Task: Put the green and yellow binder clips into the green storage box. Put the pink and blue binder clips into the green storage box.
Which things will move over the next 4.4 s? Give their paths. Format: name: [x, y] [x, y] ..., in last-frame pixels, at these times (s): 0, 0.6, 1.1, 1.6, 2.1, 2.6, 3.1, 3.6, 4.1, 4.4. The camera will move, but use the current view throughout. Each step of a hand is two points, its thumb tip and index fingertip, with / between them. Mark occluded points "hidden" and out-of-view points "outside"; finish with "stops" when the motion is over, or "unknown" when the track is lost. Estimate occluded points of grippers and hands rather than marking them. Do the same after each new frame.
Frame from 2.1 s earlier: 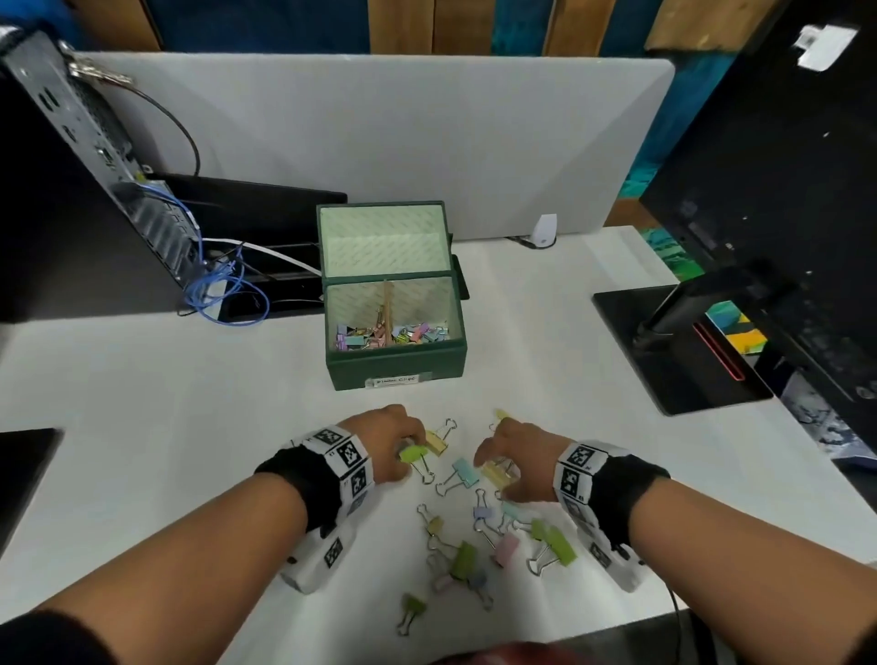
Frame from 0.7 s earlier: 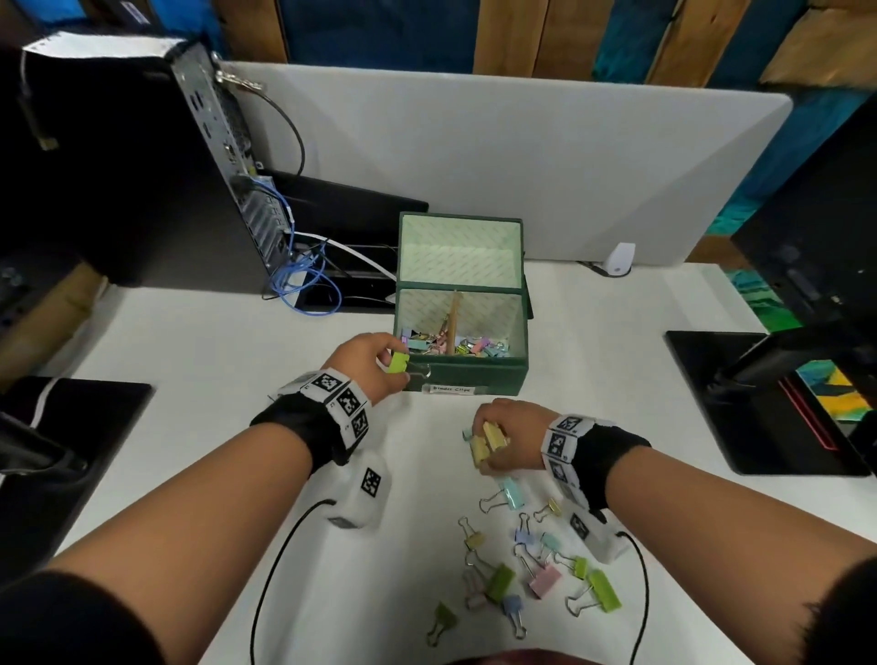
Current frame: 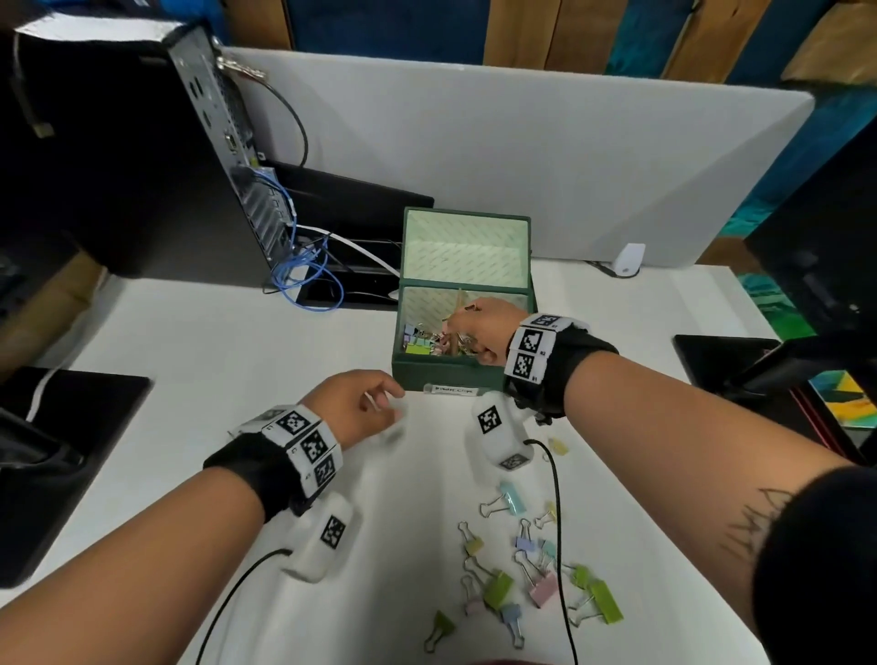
large yellow binder clip: [467, 346] [432, 321] [429, 330] stops
large green binder clip: [497, 590] [497, 590] [497, 590] [503, 590] [498, 513] stops
large green binder clip: [604, 602] [604, 602] [604, 602] [604, 602] [583, 557] [562, 546] [563, 545] hidden hidden hidden
olive green binder clip: [443, 625] [443, 625] [443, 625] [443, 620] [462, 548] hidden hidden hidden hidden hidden
small pink binder clip: [474, 606] [474, 606] [474, 606] [474, 606] [474, 606] [474, 606] [474, 606] [462, 559] [451, 517] [445, 493]
small blue binder clip: [525, 544] [525, 544] [525, 544] [525, 544] [525, 544] [525, 544] [525, 544] [528, 521] [531, 499] [535, 500]
left hand: [397, 412]/[405, 401] [377, 420]/[381, 410] [449, 548]/[478, 520] [443, 641]/[499, 583] [468, 566]/[494, 506] [468, 565]/[492, 518] [470, 604]/[492, 542] [470, 596]/[495, 582] [460, 516]/[477, 515] [443, 496]/[455, 490]
right hand: [441, 330]/[457, 333] [442, 326]/[440, 318] [519, 494]/[489, 477] [526, 545]/[507, 463] [579, 592]/[551, 498] [552, 560]/[522, 507] [555, 555]/[513, 514] [539, 550]/[498, 514] [534, 519]/[506, 482] [533, 506]/[510, 488]

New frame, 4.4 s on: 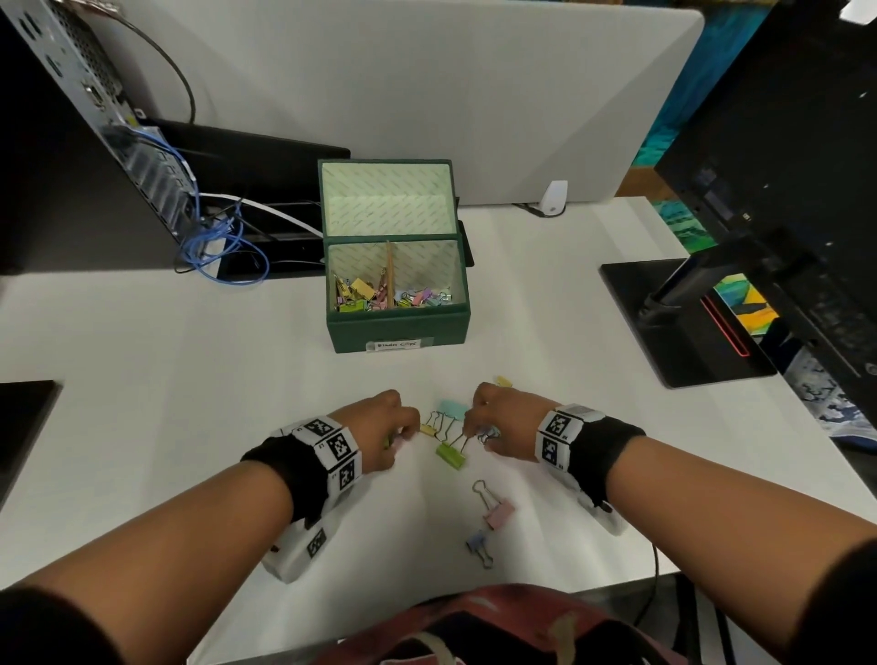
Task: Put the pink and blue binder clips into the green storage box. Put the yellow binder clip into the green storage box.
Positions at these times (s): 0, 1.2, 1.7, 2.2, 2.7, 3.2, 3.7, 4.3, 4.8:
blue binder clip: [477, 543] [477, 543] [477, 543] [477, 543] [477, 543] [477, 543] [477, 543] [446, 465] [422, 405]
small pink binder clip: [397, 441] [385, 405] [399, 304] [422, 256] hidden hidden hidden hidden hidden
small yellow binder clip: [428, 429] [428, 429] [428, 429] [428, 429] [428, 429] [429, 440] [430, 453] [417, 426] [406, 404]
small yellow binder clip: [503, 383] [503, 383] [503, 383] [503, 383] [503, 389] [503, 395] [503, 401] [505, 404] [513, 405]
left hand: [398, 446]/[409, 439] [384, 409]/[401, 409] [399, 313]/[398, 302] [422, 262]/[425, 256] [443, 360]/[449, 342] [435, 447]/[445, 427] [434, 461]/[455, 451] [467, 520]/[483, 527] [423, 414]/[439, 402]
right hand: [485, 440]/[463, 428] [497, 412]/[485, 407] [464, 302]/[457, 292] [484, 294]/[466, 285] [512, 400]/[477, 368] [507, 393]/[481, 384] [518, 397]/[498, 384] [518, 402]/[495, 388] [525, 413]/[519, 399]

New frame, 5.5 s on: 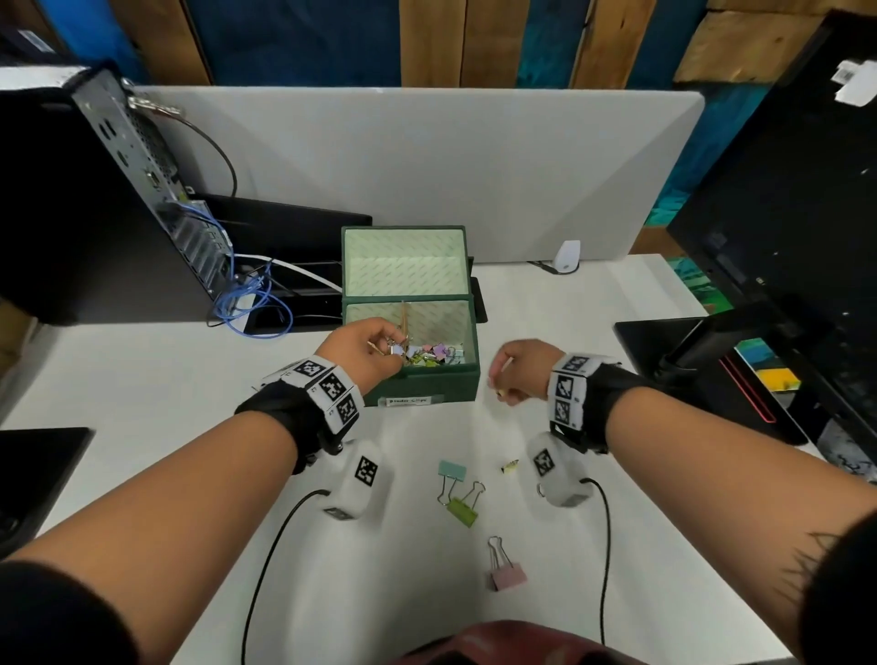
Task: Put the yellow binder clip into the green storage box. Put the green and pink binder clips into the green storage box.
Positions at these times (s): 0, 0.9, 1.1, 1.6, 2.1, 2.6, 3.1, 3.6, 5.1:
green storage box: [408, 328] [408, 328] [408, 328] [408, 328] [408, 328] [408, 328] [408, 328] [408, 328] [410, 346]
large green binder clip: [462, 511] [462, 511] [462, 511] [462, 511] [462, 498] [457, 496] [448, 494] [433, 478] hidden
large green binder clip: [572, 493] [572, 493] [572, 493] [572, 493] hidden hidden hidden [544, 479] hidden
large pink binder clip: [507, 576] [507, 576] [507, 576] [507, 576] [507, 576] [505, 560] [498, 527] [531, 487] [424, 342]
small yellow binder clip: hidden [500, 389] [463, 323] hidden hidden hidden hidden hidden hidden
left hand: [401, 356]/[407, 342] [428, 380]/[434, 369] [434, 431]/[445, 419] [456, 517]/[489, 473] [463, 508]/[480, 491] [456, 507]/[476, 491] [445, 495]/[466, 487] [427, 487]/[445, 469] [355, 382]/[341, 333]
right hand: [491, 381]/[493, 376] [507, 395]/[494, 394] [469, 332]/[455, 316] [553, 490]/[544, 461] [531, 568]/[521, 490] [504, 572]/[502, 499] [507, 536]/[475, 509] [543, 506]/[527, 491] [410, 367]/[400, 336]

